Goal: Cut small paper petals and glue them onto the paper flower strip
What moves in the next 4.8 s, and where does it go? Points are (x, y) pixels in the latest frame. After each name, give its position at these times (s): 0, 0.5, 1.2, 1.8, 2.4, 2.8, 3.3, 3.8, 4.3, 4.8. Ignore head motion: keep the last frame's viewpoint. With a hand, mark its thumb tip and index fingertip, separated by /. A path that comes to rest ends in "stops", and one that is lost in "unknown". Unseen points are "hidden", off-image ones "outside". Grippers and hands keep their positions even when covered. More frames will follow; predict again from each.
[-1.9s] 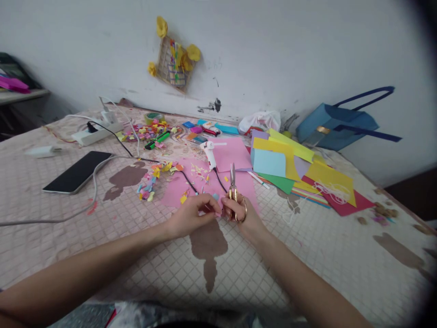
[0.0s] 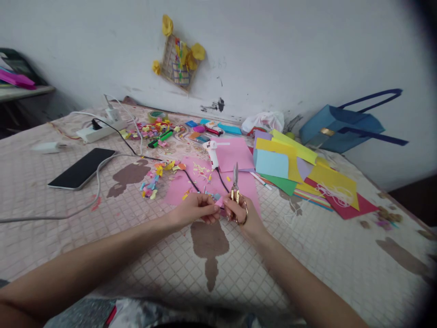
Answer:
gold-handled scissors: (236, 191) (234, 193) (233, 192) (235, 191) (225, 198) (222, 205) (222, 206) (222, 206) (228, 196) (227, 198)
small pink paper piece: (220, 203) (218, 203) (220, 204) (219, 200) (209, 187) (208, 184) (207, 185) (207, 184) (216, 207) (215, 209)
left hand: (223, 208)/(217, 214) (220, 200)/(218, 211) (221, 207)/(214, 214) (219, 199)/(214, 206) (208, 183)/(204, 188) (208, 183)/(203, 188) (209, 184)/(204, 189) (209, 183)/(204, 188) (219, 208)/(213, 211) (219, 204)/(213, 208)
right hand: (224, 197)/(227, 207) (222, 201)/(225, 207) (222, 199)/(226, 208) (223, 197)/(227, 206) (222, 198)/(219, 212) (217, 203)/(220, 219) (218, 203)/(219, 218) (218, 203)/(220, 219) (218, 205)/(220, 210) (217, 205)/(220, 212)

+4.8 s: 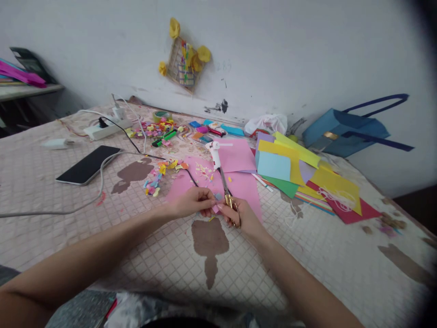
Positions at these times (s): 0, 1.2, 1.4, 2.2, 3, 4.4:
small pink paper piece: (216, 208) (219, 206) (219, 205) (207, 184) (206, 183) (217, 198)
left hand: (220, 203)/(214, 207) (219, 207)/(215, 210) (221, 203)/(216, 208) (206, 182)/(205, 183) (205, 180)/(205, 181) (217, 201)/(214, 204)
right hand: (218, 205)/(221, 211) (220, 206)/(223, 210) (221, 203)/(223, 208) (230, 197)/(218, 222) (227, 199)/(216, 222) (222, 201)/(223, 209)

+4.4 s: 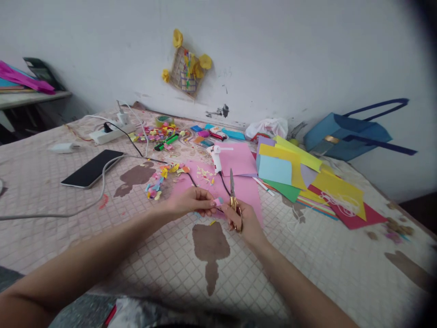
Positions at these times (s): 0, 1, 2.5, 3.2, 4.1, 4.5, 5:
small pink paper piece: (218, 202) (218, 211) (221, 208) (222, 213) (220, 209) stops
left hand: (218, 205)/(215, 208) (221, 211)/(215, 215) stops

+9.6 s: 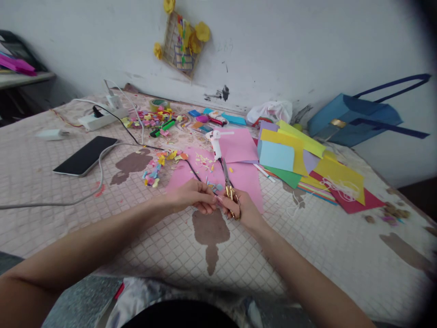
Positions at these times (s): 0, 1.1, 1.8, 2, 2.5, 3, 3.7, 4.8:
gold-handled scissors: (229, 189) (230, 187) (233, 188) (227, 195) (223, 196) (227, 193) (230, 187) (233, 184)
small pink paper piece: (218, 199) (218, 200) (212, 210) (212, 216) (211, 210) (213, 196) (218, 199) (222, 200)
left hand: (221, 201)/(217, 206) (221, 201)/(218, 205) (220, 213)/(211, 215) (218, 222)/(210, 222) (213, 216)/(212, 213) (218, 200)/(215, 200) (222, 196)/(215, 201) (223, 201)/(220, 200)
right hand: (217, 196)/(220, 201) (219, 196)/(222, 201) (227, 197)/(229, 200) (226, 202)/(228, 204) (222, 203)/(225, 204) (222, 201)/(226, 203) (220, 196)/(223, 202) (223, 193)/(226, 198)

